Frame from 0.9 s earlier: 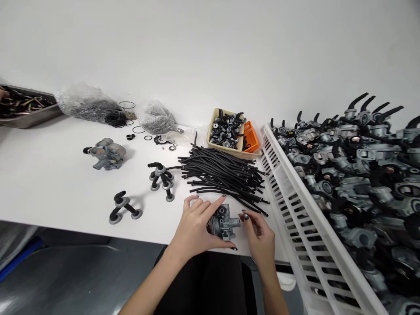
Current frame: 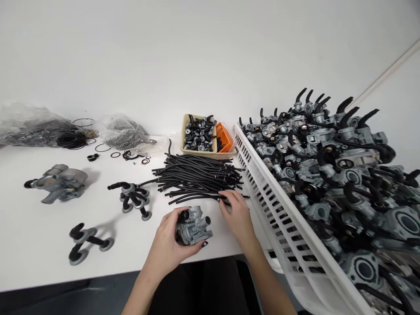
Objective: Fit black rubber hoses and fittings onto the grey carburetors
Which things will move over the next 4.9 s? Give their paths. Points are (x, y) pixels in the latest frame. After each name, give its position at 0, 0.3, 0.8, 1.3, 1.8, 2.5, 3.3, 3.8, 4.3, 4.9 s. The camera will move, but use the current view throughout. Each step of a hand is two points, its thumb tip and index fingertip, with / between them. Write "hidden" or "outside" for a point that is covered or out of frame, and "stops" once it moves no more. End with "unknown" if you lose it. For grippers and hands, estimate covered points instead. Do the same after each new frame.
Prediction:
grey carburetor: (194, 227) (193, 227) (192, 227) (191, 226) (191, 227) (191, 227) (189, 227) (182, 224) (194, 242) (197, 238)
black rubber hose: (205, 197) (205, 196) (230, 198) (231, 185) (195, 212) (200, 157) hidden hidden hidden hidden
grey cap fitting with curved black rubber sleeve: hidden hidden hidden hidden hidden hidden (198, 135) (220, 175) (224, 221) (222, 226)
left hand: (196, 237)/(189, 211) (196, 237)/(188, 211) (197, 240)/(187, 211) (196, 237)/(187, 211) (195, 238)/(187, 212) (195, 239)/(187, 211) (198, 240)/(186, 214) (190, 233)/(180, 214) (196, 255)/(196, 227) (203, 248)/(201, 225)
right hand: (223, 201)/(217, 194) (226, 195)/(219, 194) (242, 210)/(239, 211) (236, 204)/(234, 199) (223, 192)/(215, 191) (212, 160)/(207, 157) (197, 133)/(197, 131) (224, 174)/(227, 170) (226, 213)/(222, 212) (224, 222)/(214, 216)

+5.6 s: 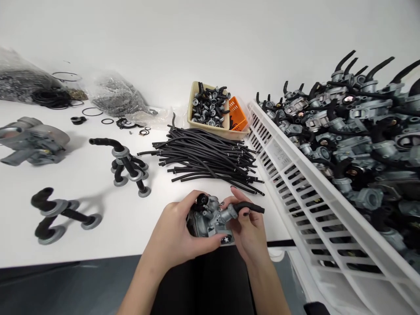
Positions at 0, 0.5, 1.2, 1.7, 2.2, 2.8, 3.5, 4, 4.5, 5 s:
right hand: (243, 206)/(230, 190) (242, 206)/(234, 205) (235, 210)/(231, 202) (232, 215)/(232, 204) (232, 212)/(232, 203) (229, 210)/(233, 204) (236, 208)/(228, 199) (230, 210)/(223, 198) (233, 211)/(226, 204) (239, 215)/(229, 202)

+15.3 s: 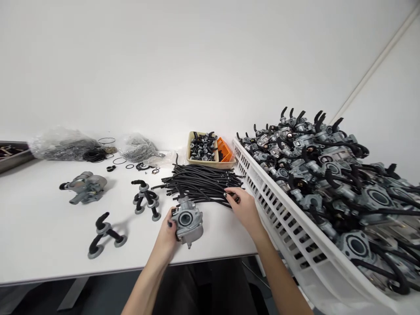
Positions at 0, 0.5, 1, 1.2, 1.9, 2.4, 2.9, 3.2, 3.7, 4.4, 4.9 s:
grey cap fitting with curved black rubber sleeve: (182, 196) (180, 196) (183, 193) (184, 193) (188, 194) (187, 193) (190, 193) stops
black rubber hose with metal clip: (213, 196) (213, 187) (260, 226) (257, 238) (267, 248) (254, 258) (246, 263) (245, 264) (239, 267) (242, 263) (239, 262)
left hand: (172, 216)/(188, 207) (171, 208)/(185, 204) (189, 211)/(182, 203) (191, 212)/(182, 203) (196, 214)/(183, 203) stops
right hand: (228, 195)/(224, 191) (227, 185)/(229, 187) (231, 223)/(233, 222) (225, 233)/(226, 235) (213, 235)/(209, 242) (208, 238)/(201, 239) (203, 242)/(197, 245) (203, 238)/(197, 242) (199, 241)/(197, 247) stops

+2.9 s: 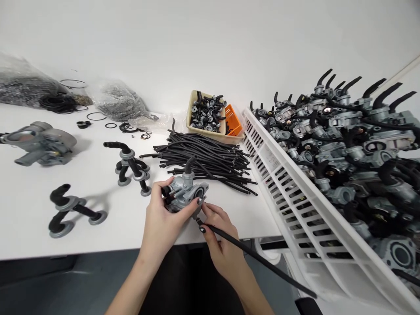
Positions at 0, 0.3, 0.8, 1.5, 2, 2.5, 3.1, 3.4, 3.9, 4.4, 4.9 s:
grey carburetor: (186, 193) (184, 194) (184, 193) (185, 195) (185, 195) (186, 197) (190, 203) (197, 210) (195, 217) (193, 229) (198, 235)
grey cap fitting with curved black rubber sleeve: (189, 168) (187, 167) (187, 166) (190, 169) (190, 168) (192, 170) (191, 172) (201, 178) (203, 185) (204, 196) (213, 206)
black rubber hose with metal clip: (256, 255) (256, 257) (247, 259) (251, 255) (247, 254) (253, 254) (213, 205) (218, 204) (213, 198) (202, 198) (187, 217)
left hand: (196, 195)/(175, 182) (195, 194)/(174, 180) (195, 194)/(173, 180) (196, 195)/(176, 182) (196, 195)/(176, 182) (197, 195)/(178, 181) (194, 198)/(182, 186) (200, 208)/(190, 191) (162, 199)/(191, 192) (182, 195)/(194, 202) (190, 195)/(203, 203)
right hand: (203, 226)/(195, 229) (203, 222)/(195, 226) (199, 225)/(195, 232) (201, 221)/(196, 228) (199, 222)/(195, 230) (199, 221)/(195, 227) (202, 218)/(218, 215) (209, 217)/(226, 201) (203, 229)/(213, 204) (192, 258)/(210, 218) (208, 280)/(217, 184)

